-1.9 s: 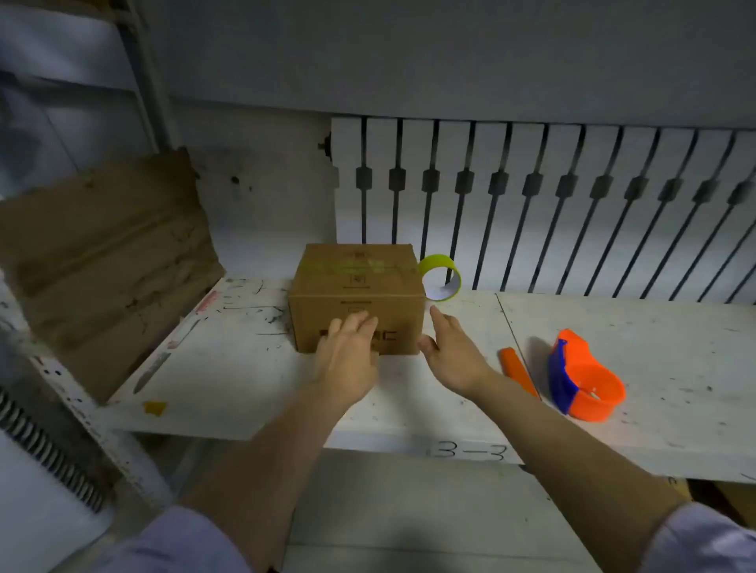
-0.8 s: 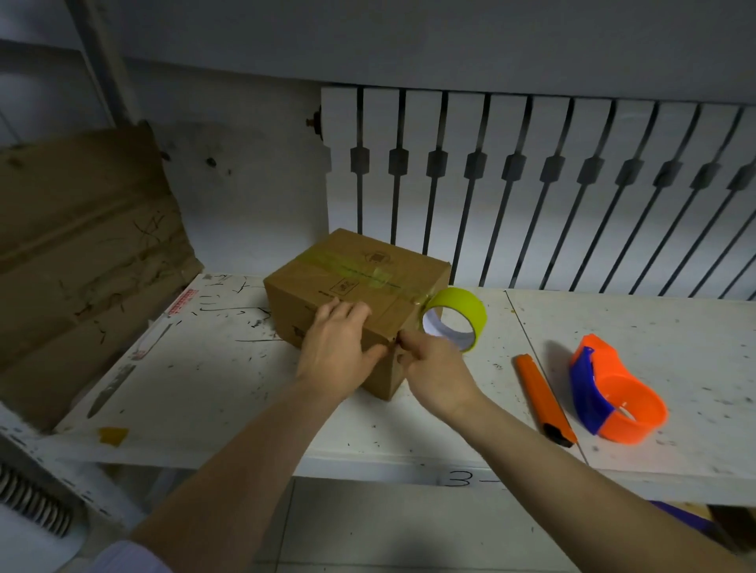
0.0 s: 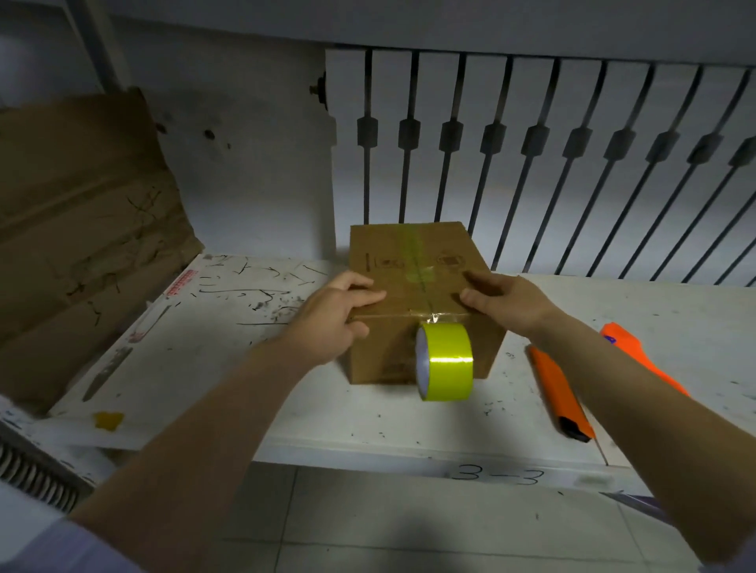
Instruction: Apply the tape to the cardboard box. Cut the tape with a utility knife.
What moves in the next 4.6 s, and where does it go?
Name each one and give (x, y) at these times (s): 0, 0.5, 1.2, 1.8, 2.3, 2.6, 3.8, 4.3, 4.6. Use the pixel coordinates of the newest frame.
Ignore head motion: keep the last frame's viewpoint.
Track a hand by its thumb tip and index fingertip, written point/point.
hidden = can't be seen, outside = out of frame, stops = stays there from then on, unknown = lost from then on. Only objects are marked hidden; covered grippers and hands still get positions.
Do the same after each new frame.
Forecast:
brown cardboard box: (421, 300) (427, 303) (421, 304) (420, 306) (426, 315) stops
yellow tape roll: (444, 360) (429, 360) (443, 389) (434, 416) (426, 417) (428, 420) (414, 419) (427, 421) (425, 420)
orange utility knife: (560, 393) (560, 393) hidden hidden hidden (555, 378) (514, 378) (508, 365) (509, 356)
left hand: (366, 326)/(384, 285) (423, 317)/(410, 339) (456, 366)/(461, 369) (457, 382)/(434, 364) (452, 385)/(437, 373) (452, 385)/(440, 376) (435, 393)/(429, 384) (434, 367)/(443, 389) (439, 370)/(439, 383)
right hand: (459, 287)/(466, 270) (465, 293)/(455, 262) (461, 320)/(433, 289) (462, 320)/(434, 289) (538, 376)/(536, 343) (561, 423)/(560, 391) (511, 363)/(493, 359) (514, 368)/(502, 348) (519, 373)/(502, 349)

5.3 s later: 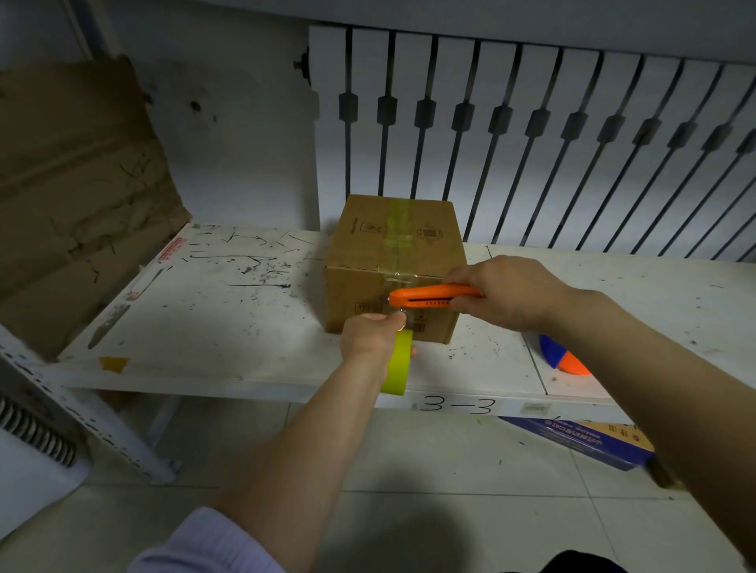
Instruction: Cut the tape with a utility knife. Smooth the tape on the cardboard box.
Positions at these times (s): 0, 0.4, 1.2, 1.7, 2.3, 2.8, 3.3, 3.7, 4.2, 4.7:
yellow tape roll: (395, 362) (392, 363) (375, 366) (347, 372) (369, 375) (442, 373) (513, 358) (495, 343) (482, 326) (482, 326)
orange utility knife: (437, 295) (431, 299) (454, 324) (412, 353) (406, 359) (396, 351) stops
left hand: (407, 314)/(397, 320) (406, 313)/(400, 321) (387, 317)/(385, 323) (362, 327)/(363, 325) (377, 334)/(385, 327) (436, 338)/(443, 325) (470, 355)/(468, 327) (442, 354)/(442, 346) (370, 251)/(364, 227) (405, 250)/(396, 236)
right hand: (443, 295)/(435, 285) (439, 289)/(439, 294) (460, 326)/(455, 311) (421, 357)/(412, 341) (417, 369)/(407, 340) (438, 350)/(444, 373) (504, 335)/(511, 358) (485, 354)/(498, 364) (441, 271)/(446, 249) (408, 256)/(421, 233)

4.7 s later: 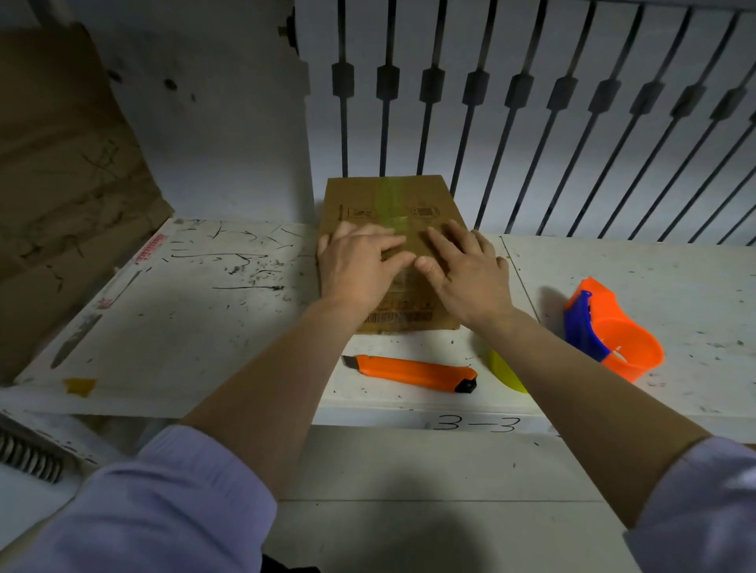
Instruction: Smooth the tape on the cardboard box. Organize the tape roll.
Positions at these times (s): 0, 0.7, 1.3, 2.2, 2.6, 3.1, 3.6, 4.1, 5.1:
yellow tape roll: (509, 369) (509, 369) (509, 369) (509, 369) (509, 369) (509, 369) (509, 369) (540, 371) (464, 387)
left hand: (413, 248)/(402, 230) (406, 284)/(392, 242) (402, 270)/(385, 232) (403, 271)/(388, 241) (381, 293)/(387, 238) (396, 287)/(386, 239) (379, 272)/(379, 226) (430, 314)/(436, 282) (404, 312)/(396, 301)
right hand: (417, 255)/(431, 225) (413, 282)/(434, 237) (407, 278)/(434, 239) (414, 294)/(433, 239) (405, 296)/(434, 241) (415, 282)/(434, 234) (439, 271)/(429, 221) (500, 320)/(519, 333) (464, 364)/(454, 359)

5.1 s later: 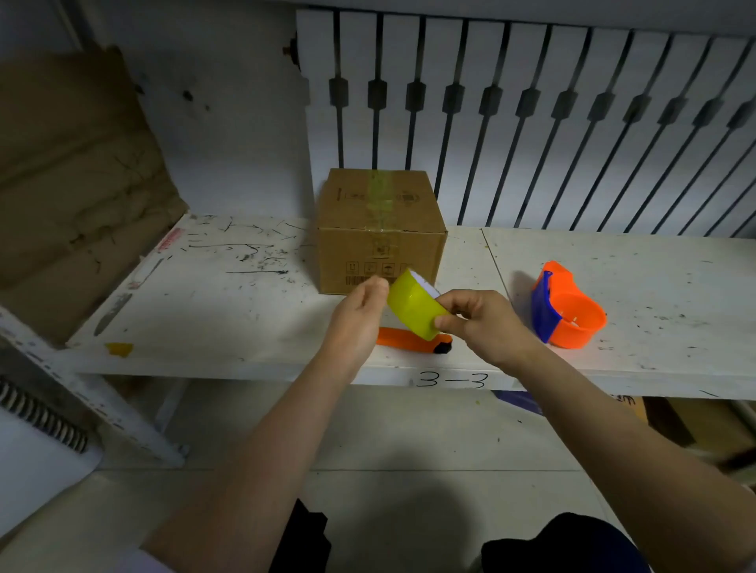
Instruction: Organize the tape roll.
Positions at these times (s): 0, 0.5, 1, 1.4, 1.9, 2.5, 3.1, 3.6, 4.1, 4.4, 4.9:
yellow tape roll: (416, 304) (392, 316) (400, 320) (410, 333) (407, 329) (405, 326) (399, 320) (402, 324) (403, 321) stops
left hand: (386, 277)/(382, 273) (393, 323)/(378, 286) (390, 321)/(378, 296) (395, 319)/(387, 295) (386, 312)/(389, 309) (384, 327)/(383, 323) (377, 318)/(377, 318) (382, 330)/(379, 330) (383, 325)/(376, 315) (383, 325)/(383, 323) (379, 321)/(377, 315)
right hand: (435, 320)/(427, 316) (409, 329)/(397, 325) (408, 330)/(399, 328) (412, 320)/(399, 320) (408, 321)/(395, 313) (408, 329)/(397, 322) (404, 324)/(393, 314) (406, 335)/(396, 327) stops

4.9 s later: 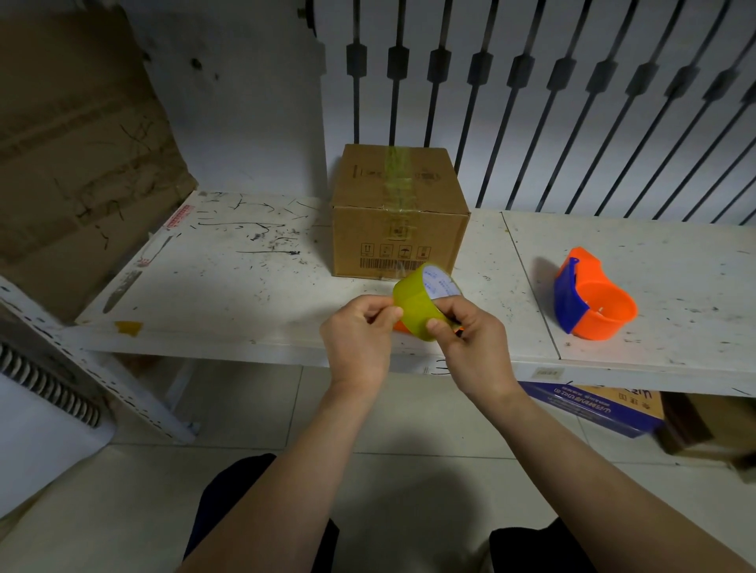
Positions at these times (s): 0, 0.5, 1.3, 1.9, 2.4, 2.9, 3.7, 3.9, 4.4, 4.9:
yellow tape roll: (425, 301) (421, 306) (420, 300) (419, 292) (422, 291) (424, 293) (410, 294) (412, 294) (420, 289) (421, 281)
left hand: (397, 306)/(396, 300) (376, 304)/(380, 308) (392, 299)/(392, 284) (389, 296)/(389, 290) (383, 294)/(390, 299) (383, 292)/(384, 298) (381, 293)/(378, 301) (383, 296)/(381, 301) (366, 277)/(373, 269) (388, 286)/(392, 281)
right hand: (427, 320)/(418, 311) (423, 324)/(410, 311) (424, 310)/(415, 301) (419, 308)/(410, 297) (424, 312)/(414, 302) (423, 312)/(412, 302) (415, 306)/(404, 298) stops

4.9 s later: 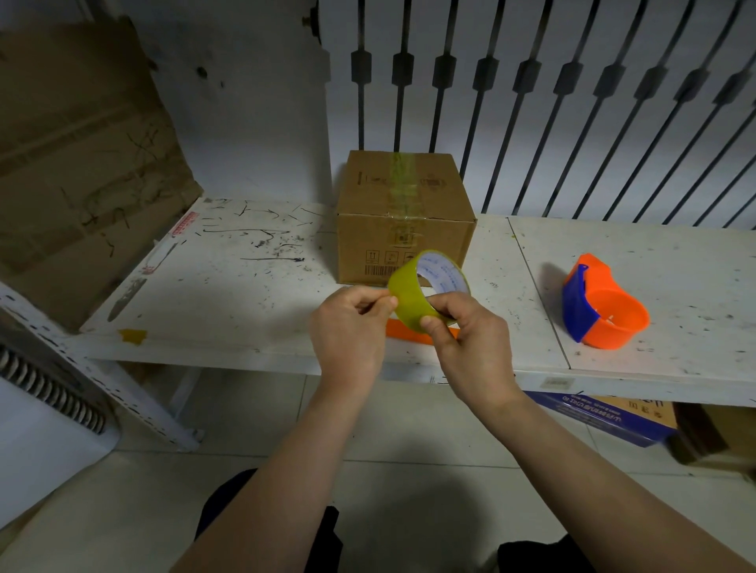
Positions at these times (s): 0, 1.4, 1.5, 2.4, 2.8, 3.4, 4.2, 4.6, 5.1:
yellow tape roll: (428, 291) (423, 352) (428, 345) (427, 339) (433, 345) (428, 339) (433, 344) (434, 329) (443, 338)
left hand: (394, 295)/(397, 290) (402, 309)/(406, 309) (402, 302)/(407, 307) (412, 295)/(416, 304) (414, 310)/(407, 311) (429, 309)/(428, 283) (422, 305)/(419, 306) (419, 295)/(419, 300) (435, 299)/(435, 301)
right hand: (422, 315)/(415, 307) (422, 312)/(421, 316) (423, 308)/(425, 312) (425, 295)/(427, 307) (428, 302)/(438, 313) (428, 298)/(437, 309) (431, 299)/(431, 275) (427, 303)/(423, 289) (439, 293)/(442, 305)

